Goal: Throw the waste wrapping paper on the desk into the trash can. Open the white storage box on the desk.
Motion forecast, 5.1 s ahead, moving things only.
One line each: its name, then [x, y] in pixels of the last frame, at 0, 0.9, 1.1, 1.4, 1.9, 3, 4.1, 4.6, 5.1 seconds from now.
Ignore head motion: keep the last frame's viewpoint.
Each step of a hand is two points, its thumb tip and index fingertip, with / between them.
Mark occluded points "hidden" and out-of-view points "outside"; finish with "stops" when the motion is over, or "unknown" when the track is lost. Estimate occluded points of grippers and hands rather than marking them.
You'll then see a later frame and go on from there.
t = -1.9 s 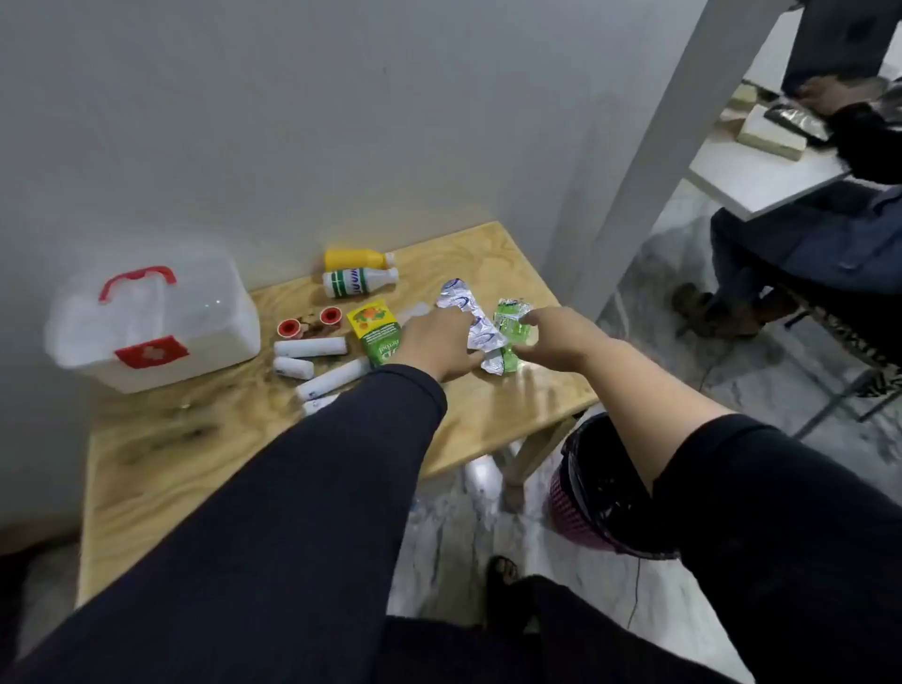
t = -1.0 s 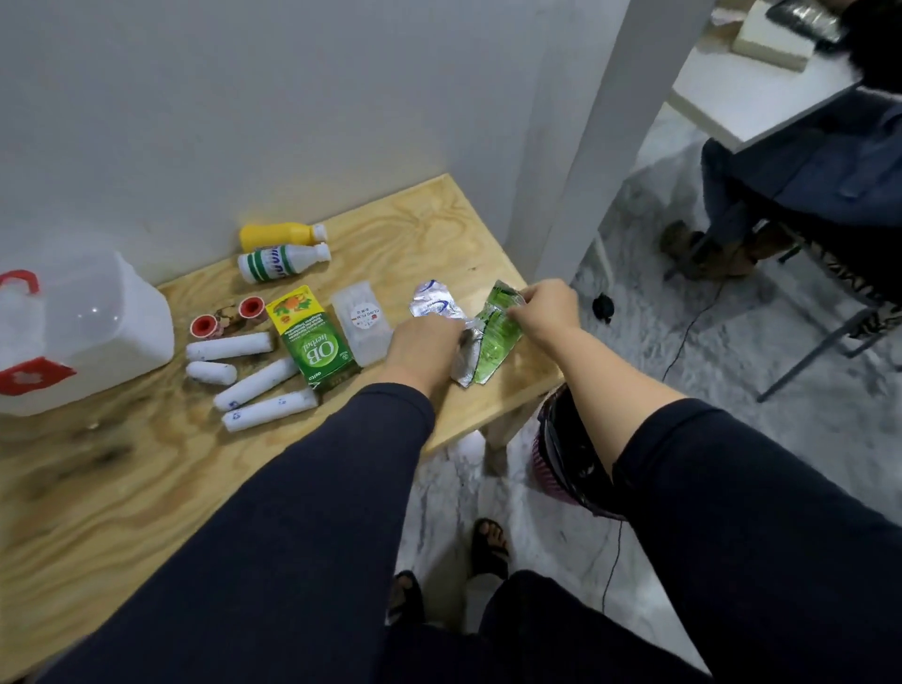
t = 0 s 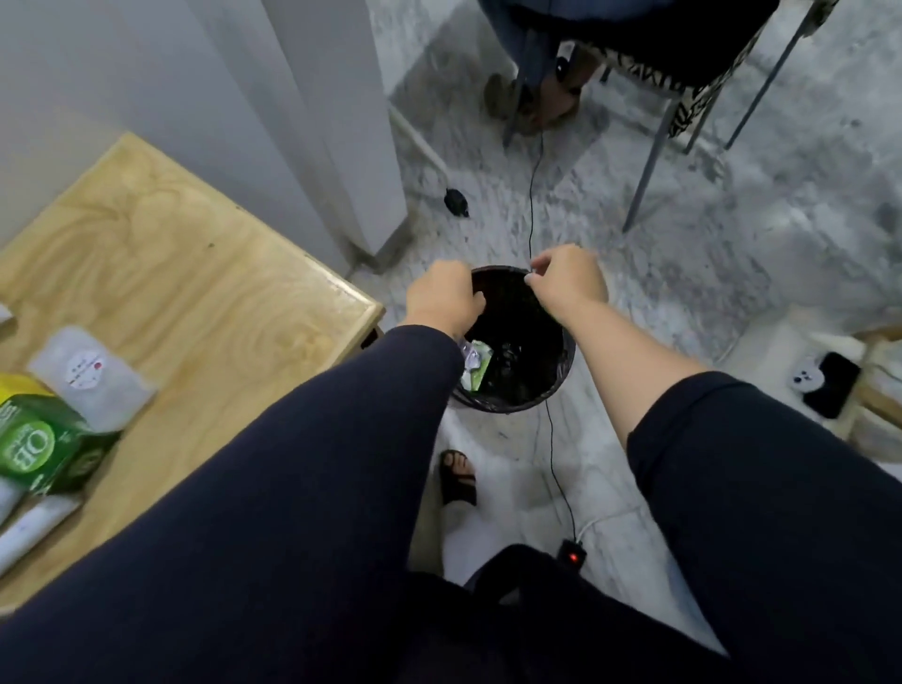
left hand: [475, 290]/[461, 281] outside outside outside outside outside outside outside outside
right hand: [529, 271]/[531, 265] outside outside outside outside outside outside outside outside

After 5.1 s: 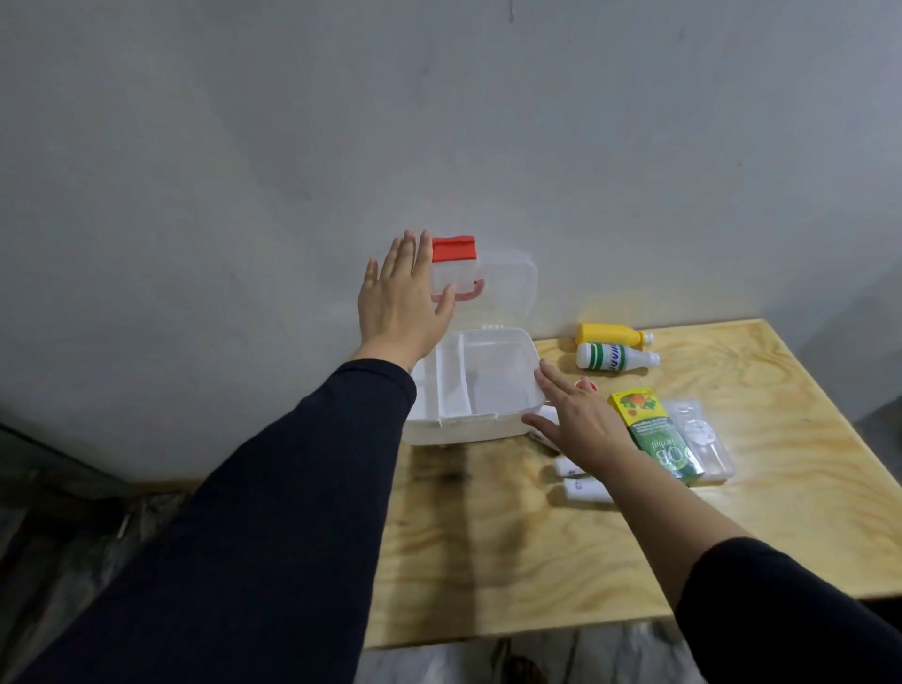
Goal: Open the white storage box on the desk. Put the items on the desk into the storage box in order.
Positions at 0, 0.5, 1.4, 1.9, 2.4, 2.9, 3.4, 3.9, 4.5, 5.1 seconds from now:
green and yellow carton: [655, 433] [655, 433] [654, 426] [522, 343] [494, 354] [471, 382] [468, 376] [475, 384] stops
clear plastic packet: [700, 439] [700, 439] [700, 439] [700, 439] [700, 439] [700, 439] [700, 439] [697, 437] [692, 436] [551, 353]
left hand: [446, 280]/[418, 228] [443, 285]/[420, 223] [466, 413]/[413, 366] [466, 409]/[413, 365] [454, 406]/[405, 362] [454, 412]/[406, 363] [453, 411]/[405, 363] [452, 415]/[406, 369] stops
right hand: [524, 412]/[537, 362] [518, 406]/[534, 359] [656, 462]/[693, 453] [549, 359]/[553, 318] [511, 349]/[518, 311] [482, 394]/[481, 363] [478, 383]/[487, 368] [644, 402]/[660, 382] [688, 468]/[713, 466] [579, 379]/[588, 330]

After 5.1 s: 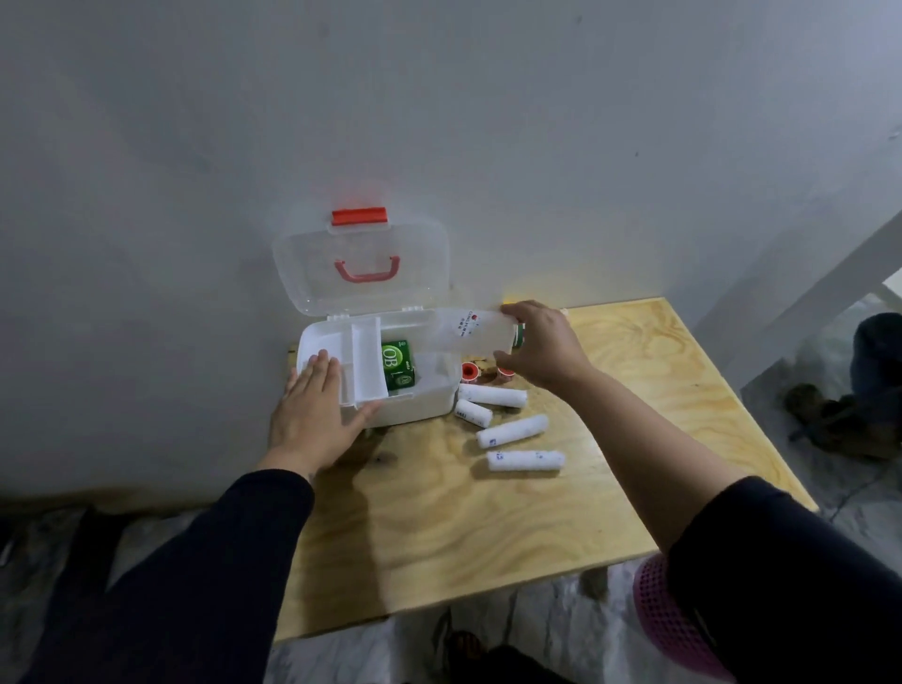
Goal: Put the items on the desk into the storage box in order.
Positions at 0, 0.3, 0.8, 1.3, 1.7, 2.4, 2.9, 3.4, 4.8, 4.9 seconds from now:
clear plastic packet: [469, 330] [417, 342] [398, 348] [388, 349] stops
white bottle with green label: [535, 332] [535, 332] [535, 332] [535, 332] [517, 329] [531, 339] [517, 301] [425, 336] stops
left hand: [378, 398]/[330, 353] [379, 398]/[330, 351] [374, 397]/[328, 348] [374, 396]/[328, 350] [373, 397]/[328, 351] [373, 398]/[328, 353] [376, 395]/[334, 350] [376, 393]/[329, 350] [365, 384]/[329, 357] [365, 384]/[329, 355]
right hand: [497, 354]/[505, 307] [440, 355]/[440, 310] [413, 360]/[419, 342] [401, 348]/[412, 335] [531, 324]/[531, 310] [558, 359]/[557, 342] [524, 272]/[522, 252] [425, 314]/[418, 294] [557, 334]/[552, 321] [556, 326]/[553, 311]

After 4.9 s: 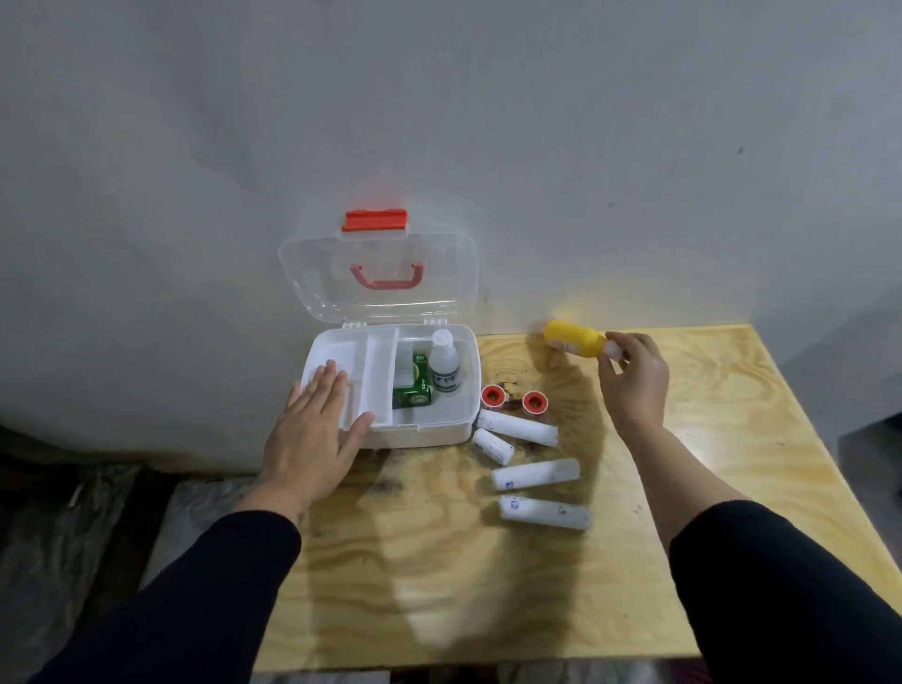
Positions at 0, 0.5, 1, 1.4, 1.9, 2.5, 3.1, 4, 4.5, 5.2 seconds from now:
yellow bottle with white cap: [578, 340] [542, 332] [450, 384] stops
long white gauze roll: [544, 513] [544, 513] [544, 513] [544, 513] [524, 502] [472, 380] [388, 382] [404, 409] stops
long white gauze roll: [536, 474] [536, 474] [536, 474] [536, 474] [511, 478] [482, 348] [396, 358] [403, 386] stops
long white gauze roll: [519, 429] [519, 429] [519, 429] [519, 429] [519, 429] [519, 429] [519, 429] [501, 424] [491, 428] [382, 381]
left hand: [369, 410]/[340, 368] [368, 409]/[340, 363] [369, 410]/[339, 363] [367, 411]/[339, 365] [368, 412]/[339, 365] [372, 411]/[340, 363] [370, 410]/[339, 363] [368, 412]/[340, 364] [368, 412]/[340, 364] [363, 420]/[302, 366]
right hand: [606, 357]/[604, 337] [554, 303]/[562, 278] [441, 372]/[447, 346] [494, 374]/[492, 363] [509, 518]/[508, 470] [452, 389]/[481, 333] [382, 391]/[397, 338] [488, 445]/[492, 422] [486, 456]/[496, 443] [376, 395]/[377, 368]

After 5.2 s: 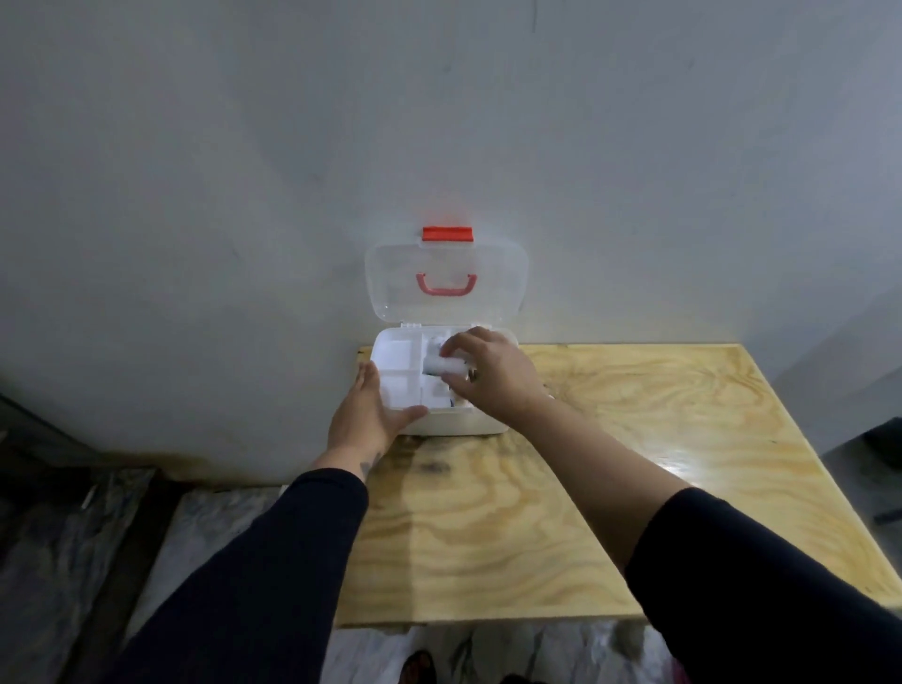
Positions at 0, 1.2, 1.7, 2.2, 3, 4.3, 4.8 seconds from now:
long white gauze roll: [448, 365] [429, 365] stops
red tape roll: [528, 392] [528, 392] [528, 392] [528, 392] [526, 395] [388, 349] [389, 348]
red tape roll: hidden hidden [540, 403] [549, 393] hidden [403, 343] [409, 338]
left hand: [426, 401]/[370, 356] [421, 402]/[368, 354] [426, 402]/[377, 348] stops
right hand: [445, 375]/[444, 354] [461, 314]/[458, 302] [540, 398]/[531, 377] [547, 396]/[545, 383] [532, 398]/[515, 384] [395, 351]/[383, 344] [415, 334]/[402, 317]

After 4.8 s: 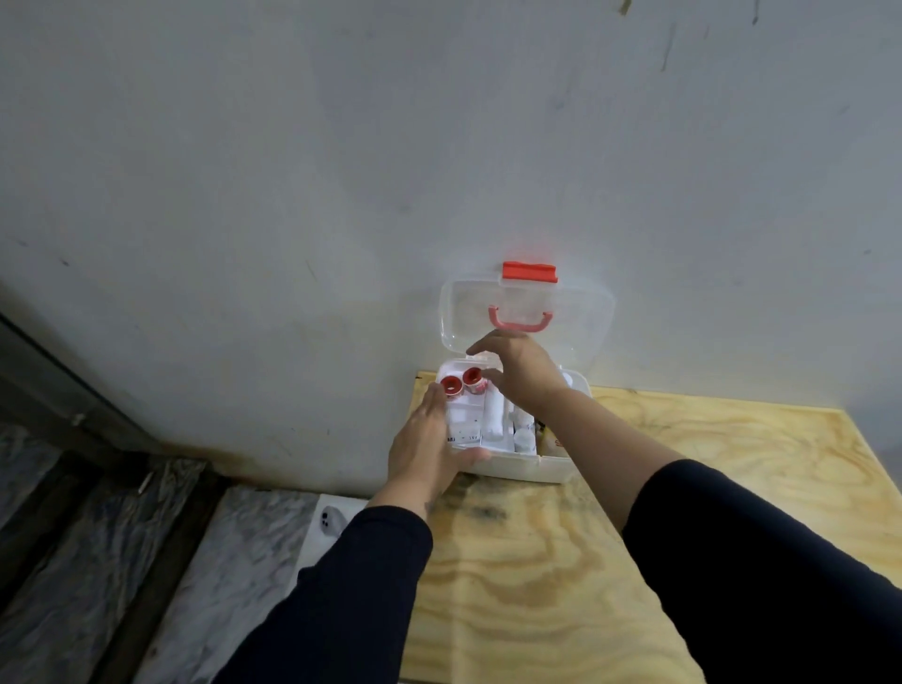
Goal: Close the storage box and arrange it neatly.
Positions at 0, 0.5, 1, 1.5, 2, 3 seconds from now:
left hand: [492, 448]/[447, 382] [490, 441]/[443, 372] [476, 384]/[424, 346] [472, 416]/[442, 375] [492, 425]/[438, 379] [503, 438]/[437, 371]
right hand: [484, 372]/[472, 352] [543, 299]/[554, 257] [536, 409]/[553, 353] [547, 432]/[555, 404] [540, 439]/[598, 388] [527, 445]/[598, 386]

